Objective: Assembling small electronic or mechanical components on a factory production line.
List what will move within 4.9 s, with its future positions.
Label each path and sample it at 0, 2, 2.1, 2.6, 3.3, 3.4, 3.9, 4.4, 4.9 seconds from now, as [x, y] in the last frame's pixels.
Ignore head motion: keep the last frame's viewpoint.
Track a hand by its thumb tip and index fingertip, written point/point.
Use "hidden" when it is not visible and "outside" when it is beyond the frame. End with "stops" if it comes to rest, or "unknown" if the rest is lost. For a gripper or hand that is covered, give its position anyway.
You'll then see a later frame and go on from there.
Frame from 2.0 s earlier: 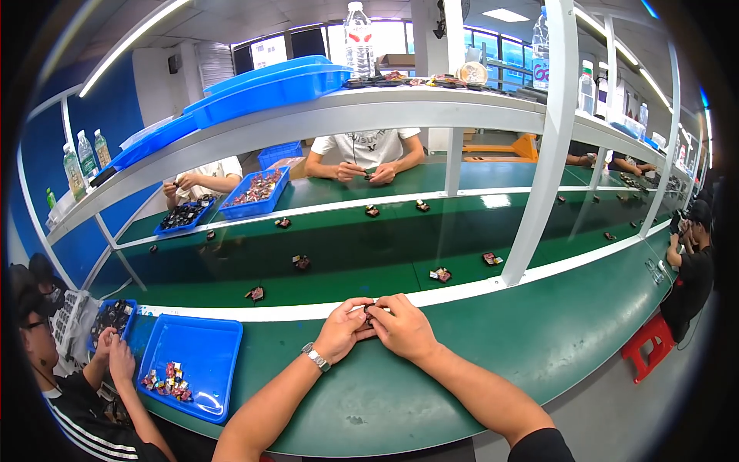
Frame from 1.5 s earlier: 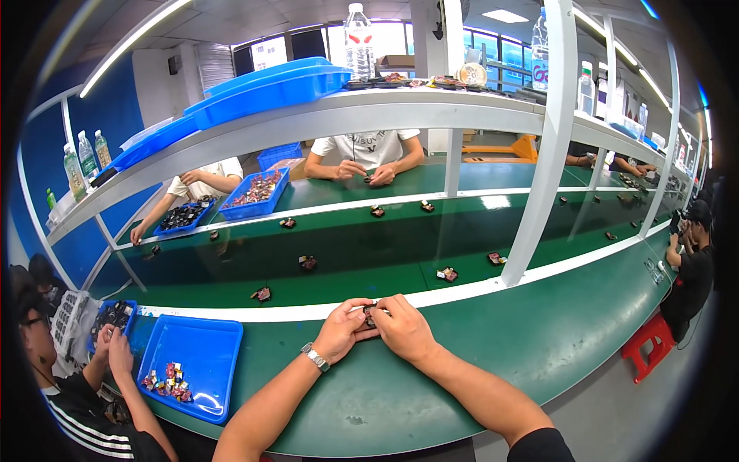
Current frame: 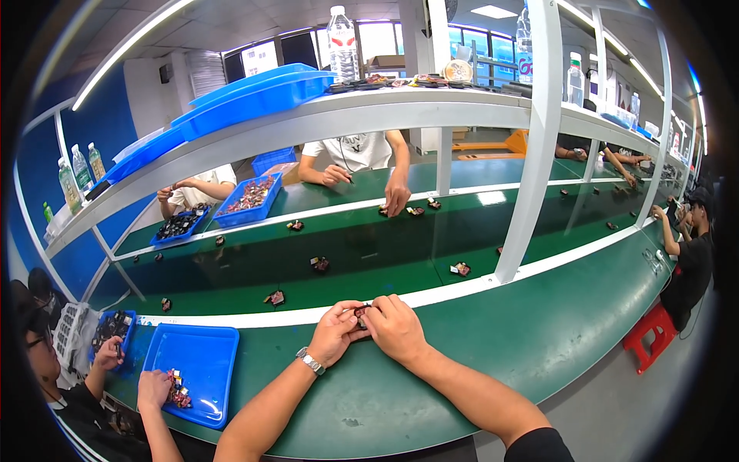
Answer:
small black and red electronic module: [361, 315] [477, 259] stops
small black and red electronic module: [460, 269] [375, 310] [339, 331] [345, 320] [345, 322] [347, 322] [356, 322] [357, 324] [371, 320]
left hand: [357, 316]/[361, 305] [362, 310]/[372, 309] [355, 311]/[370, 315] [361, 317]/[369, 303] [362, 320]/[366, 309] stops
right hand: [367, 319]/[374, 317] [403, 310]/[393, 278] [381, 331]/[361, 302] [374, 321]/[372, 305] [377, 324]/[372, 317] [378, 326]/[372, 319] [380, 330]/[375, 324] [377, 328]/[373, 324] [371, 329]/[369, 324]

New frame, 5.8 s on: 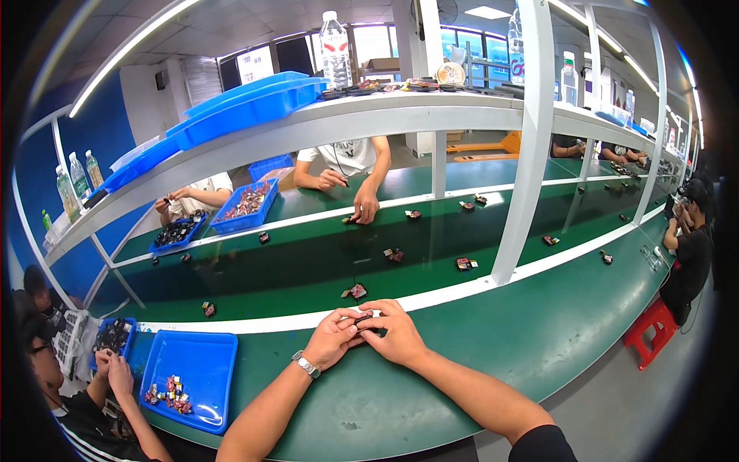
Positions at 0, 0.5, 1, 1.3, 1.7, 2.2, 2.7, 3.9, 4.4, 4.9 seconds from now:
small black and red electronic module: [365, 320] [361, 320] [356, 322] [356, 321] [356, 321] [356, 319] [358, 319] [361, 326] [449, 270] [460, 269]
small black and red electronic module: [356, 291] [356, 291] [356, 291] [356, 291] [356, 291] [356, 291] [356, 291] [356, 291] [356, 291] [411, 280]
right hand: [364, 332]/[360, 325] [362, 333]/[355, 324] [367, 326]/[363, 320] [365, 327]/[363, 320] [364, 326]/[363, 319] [363, 324]/[362, 315] [364, 323]/[367, 315] [365, 318]/[365, 311] [455, 262]/[461, 260] [425, 281]/[435, 266]

